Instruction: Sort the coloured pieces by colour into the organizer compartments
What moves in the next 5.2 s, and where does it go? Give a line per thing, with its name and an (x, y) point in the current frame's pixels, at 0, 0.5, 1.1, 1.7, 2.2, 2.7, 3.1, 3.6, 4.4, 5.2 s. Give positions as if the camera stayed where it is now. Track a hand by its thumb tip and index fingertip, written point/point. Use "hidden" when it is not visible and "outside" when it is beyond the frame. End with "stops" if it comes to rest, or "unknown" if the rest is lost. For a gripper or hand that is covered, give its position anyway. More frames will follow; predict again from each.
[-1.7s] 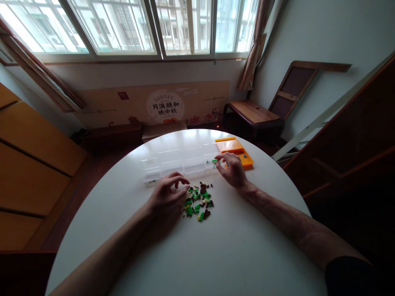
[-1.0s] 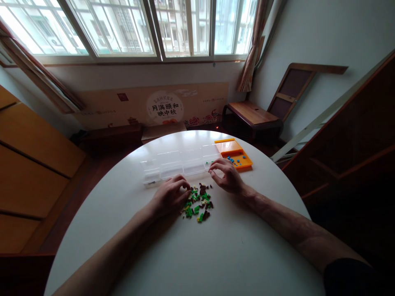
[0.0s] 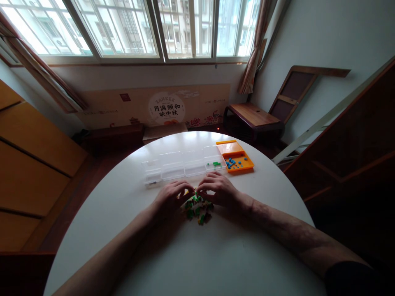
small green building piece: (196, 192) (211, 167) hidden hidden hidden hidden hidden hidden hidden hidden
small green building piece: hidden hidden hidden hidden (192, 190) (197, 192) (197, 191) (215, 164) hidden hidden
small green building piece: hidden hidden hidden hidden hidden hidden hidden hidden (197, 191) (210, 169)
left hand: (192, 193)/(192, 195) (189, 188)/(190, 191) (190, 198)/(191, 198) (192, 196)/(192, 198) (190, 190)/(190, 190) (195, 193)/(193, 193) (194, 192)/(194, 193) (193, 194)/(198, 194) (195, 193)/(195, 193) (190, 204)/(187, 204)
right hand: (198, 193)/(198, 195) (213, 169)/(214, 171) (211, 172)/(217, 178) (210, 176)/(215, 181) (199, 193)/(201, 194) (198, 194)/(199, 193) (199, 193)/(200, 193) (217, 163)/(218, 167) (204, 187)/(203, 186) (212, 170)/(212, 171)

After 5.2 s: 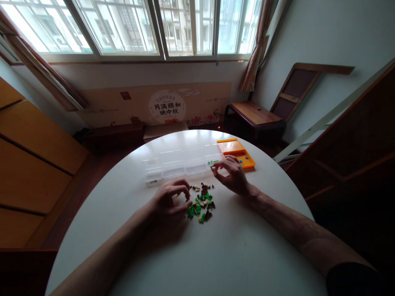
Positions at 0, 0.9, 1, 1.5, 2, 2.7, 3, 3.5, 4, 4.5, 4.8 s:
long green building piece: hidden (185, 205) (186, 205) (192, 192) (196, 190) (196, 190) (200, 177) (214, 163) hidden hidden hidden
left hand: (191, 203)/(188, 202) (190, 210)/(189, 208) (187, 210)/(189, 207) (191, 193)/(191, 194) (193, 194)/(195, 194) (194, 194)/(194, 194) (190, 190)/(190, 190) (181, 206)/(181, 203) (191, 192)/(189, 194) (195, 188)/(195, 189) (197, 189)/(197, 190)
right hand: (214, 169)/(213, 169) (217, 167)/(216, 165) (217, 167)/(216, 165) (215, 170)/(213, 170) (201, 195)/(198, 192) (201, 193)/(199, 192) (205, 178)/(204, 180) (217, 164)/(215, 162) (205, 183)/(203, 182) (198, 195)/(198, 190) (199, 191)/(201, 189)

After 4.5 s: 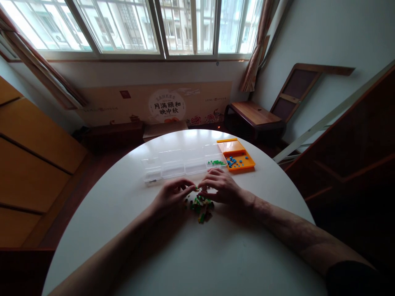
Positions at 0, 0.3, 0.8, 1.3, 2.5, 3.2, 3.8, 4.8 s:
left hand: (196, 188)/(196, 189) (198, 189)/(197, 190) (198, 189)/(197, 192) (196, 187)/(195, 190) (196, 206)/(198, 203) (188, 208)/(191, 205) (188, 212)/(191, 210) (192, 208)/(194, 203)
right hand: (199, 195)/(199, 190) (199, 191)/(202, 189) (200, 190)/(200, 188) (202, 187)/(202, 186) (211, 193)/(210, 196) (206, 196)/(204, 199) (205, 202)/(202, 201) (205, 192)/(204, 194)

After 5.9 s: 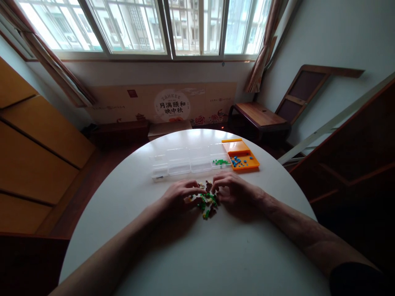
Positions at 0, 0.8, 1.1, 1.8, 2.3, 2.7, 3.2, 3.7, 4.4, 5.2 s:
small green building piece: hidden hidden hidden (215, 185) (219, 182) (221, 179) (226, 157) hidden hidden hidden
small green building piece: hidden hidden hidden hidden hidden hidden hidden (202, 183) (205, 187) (225, 159)
left hand: (201, 199)/(206, 194) (204, 191)/(205, 189) (204, 191)/(204, 190) (198, 186)/(199, 185) (200, 184)/(203, 182) (199, 186)/(202, 183) (200, 186)/(201, 185) (201, 185)/(203, 183) (203, 191)/(204, 190) (195, 194)/(197, 191)
right hand: (217, 196)/(213, 197) (217, 189)/(214, 190) (217, 189)/(214, 191) (217, 187)/(215, 191) (221, 183)/(221, 187) (223, 180)/(223, 182) (228, 159)/(225, 158) (211, 181)/(211, 181) (207, 190)/(206, 189) (227, 160)/(226, 160)

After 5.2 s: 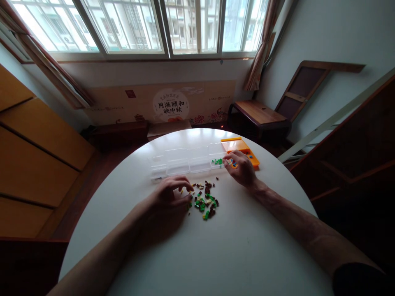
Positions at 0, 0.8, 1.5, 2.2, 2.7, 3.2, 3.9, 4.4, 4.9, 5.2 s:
small green building piece: hidden hidden hidden (199, 185) (205, 185) (217, 162) hidden hidden hidden hidden
left hand: (191, 197)/(193, 194) (189, 192)/(191, 193) (191, 195)/(191, 197) (198, 185)/(198, 188) (206, 186)/(205, 189) (195, 184)/(196, 188) (189, 205)/(188, 206) (193, 197)/(192, 197) (197, 191)/(197, 192) (192, 187)/(192, 189)
right hand: (225, 160)/(224, 161) (219, 169)/(217, 170) (216, 174)/(213, 172) (209, 182)/(208, 179) (208, 188)/(208, 187) (220, 164)/(219, 166) (219, 164)/(221, 166) (214, 173)/(213, 176) (217, 180)/(214, 182) (222, 186)/(221, 186)

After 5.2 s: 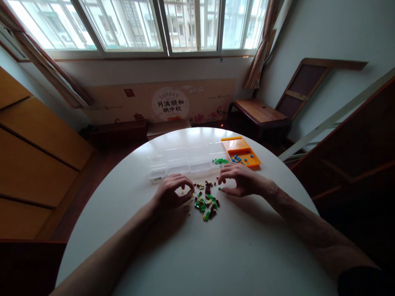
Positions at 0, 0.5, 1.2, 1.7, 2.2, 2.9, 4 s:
small green block: (220, 188) (225, 191) (223, 189) (222, 188) (226, 158) hidden hidden
small green building piece: hidden hidden hidden hidden hidden (210, 196) (221, 159)
left hand: (193, 190)/(193, 192) (194, 191)/(194, 193) (193, 191)/(195, 193) (194, 191)/(195, 193) (193, 192)/(194, 194) (197, 202)/(198, 200) (195, 207)/(199, 204)
right hand: (224, 188)/(224, 189) (221, 169)/(222, 170) (226, 190)/(224, 189) (223, 191)/(224, 191) (228, 158)/(226, 158) (215, 197)/(212, 198) (222, 160)/(221, 161)

